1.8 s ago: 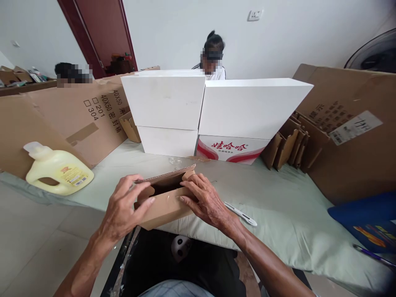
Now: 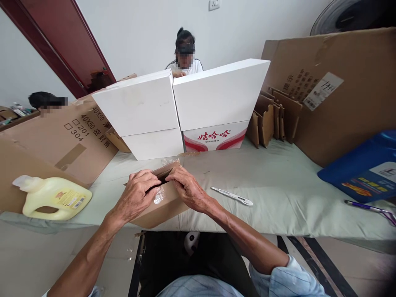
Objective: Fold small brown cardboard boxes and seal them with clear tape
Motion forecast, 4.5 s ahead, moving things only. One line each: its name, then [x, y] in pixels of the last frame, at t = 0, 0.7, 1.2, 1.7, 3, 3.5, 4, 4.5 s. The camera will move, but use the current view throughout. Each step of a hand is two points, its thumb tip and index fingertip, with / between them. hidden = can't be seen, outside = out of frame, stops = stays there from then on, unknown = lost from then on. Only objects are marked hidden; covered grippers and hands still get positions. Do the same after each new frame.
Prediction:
small brown cardboard box: [160, 198] [161, 198] [161, 196] [158, 197] [161, 212] [164, 219] stops
left hand: [157, 186]/[163, 187] [158, 183]/[161, 190] [154, 193]/[155, 189] [152, 189]/[154, 195] [143, 204]/[159, 198] [152, 219]/[161, 216] [154, 208]/[161, 211] [161, 207]/[165, 209]
right hand: [174, 180]/[166, 183] [173, 179]/[165, 182] [172, 177]/[165, 182] [174, 181]/[165, 185] [178, 203]/[172, 204] [185, 213]/[173, 204] stops

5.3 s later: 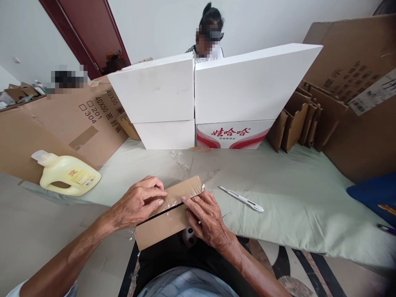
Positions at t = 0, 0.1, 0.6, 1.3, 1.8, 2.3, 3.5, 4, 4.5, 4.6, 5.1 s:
small brown cardboard box: [170, 212] [169, 212] [169, 211] [168, 211] [169, 211] [170, 211] [170, 210] [170, 209] [170, 209] [169, 209] [162, 205]
left hand: [160, 196]/[171, 199] [159, 196]/[170, 199] [165, 209]/[177, 203] [163, 204]/[178, 202] [167, 206]/[180, 199] [166, 203]/[178, 204] [166, 204]/[178, 203] [167, 203]/[173, 207] [160, 200]/[167, 199] [161, 200]/[166, 201] [141, 187]/[146, 190]

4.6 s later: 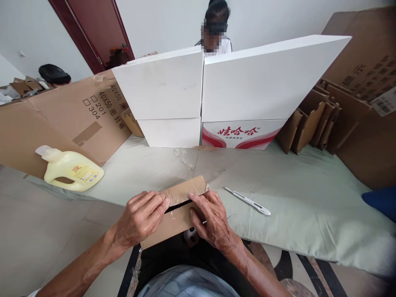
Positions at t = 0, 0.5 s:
small brown cardboard box: [174, 211] [167, 206]
left hand: [166, 201]/[171, 202] [145, 186]/[150, 190]

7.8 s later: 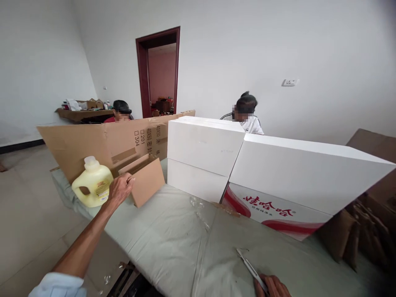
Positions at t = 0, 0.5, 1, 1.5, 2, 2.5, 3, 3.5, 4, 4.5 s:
small brown cardboard box: [142, 179] [174, 242] [197, 286] [200, 260] [200, 262] [202, 270] [196, 270] [195, 268] [192, 266] [192, 264]
white utility knife: [252, 271] [252, 271] [252, 271] [252, 271] [259, 280] [264, 249] [201, 263] [205, 260] [203, 258] [199, 257]
left hand: [134, 178]/[132, 183] [145, 212]/[139, 221] unknown

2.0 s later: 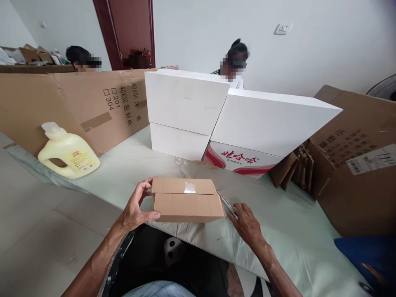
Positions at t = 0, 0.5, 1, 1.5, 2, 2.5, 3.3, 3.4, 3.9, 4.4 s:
white utility knife: [228, 206] [235, 186] [188, 201] [190, 199] [189, 197] [185, 196] [245, 195] [253, 195] [269, 235] [269, 235]
left hand: [159, 213]/[151, 188] [158, 219]/[152, 194] [159, 219]/[153, 194] [158, 217]/[155, 192] [159, 216]/[156, 192] [158, 215]/[155, 191] [157, 208]/[154, 185] [157, 208]/[155, 185] [149, 212]/[164, 186] [150, 199]/[169, 190]
right hand: [230, 210]/[232, 209] [234, 192]/[234, 199] [193, 197]/[199, 209] [191, 197]/[196, 202] [190, 197]/[193, 203] [193, 194]/[195, 205] unknown

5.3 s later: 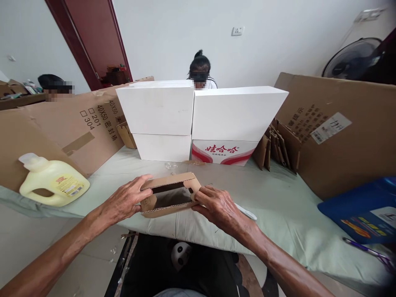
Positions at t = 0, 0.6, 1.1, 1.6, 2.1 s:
small brown cardboard box: [170, 195] [166, 196] [169, 200] [178, 195] [177, 195]
left hand: [140, 202]/[148, 199] [140, 203]/[138, 201] [140, 218]/[134, 205] [153, 189]/[144, 181] [153, 177]/[144, 163]
right hand: [195, 200]/[201, 207] [195, 202]/[199, 206] [192, 208]/[195, 200] [204, 193]/[207, 185] [205, 199]/[200, 198]

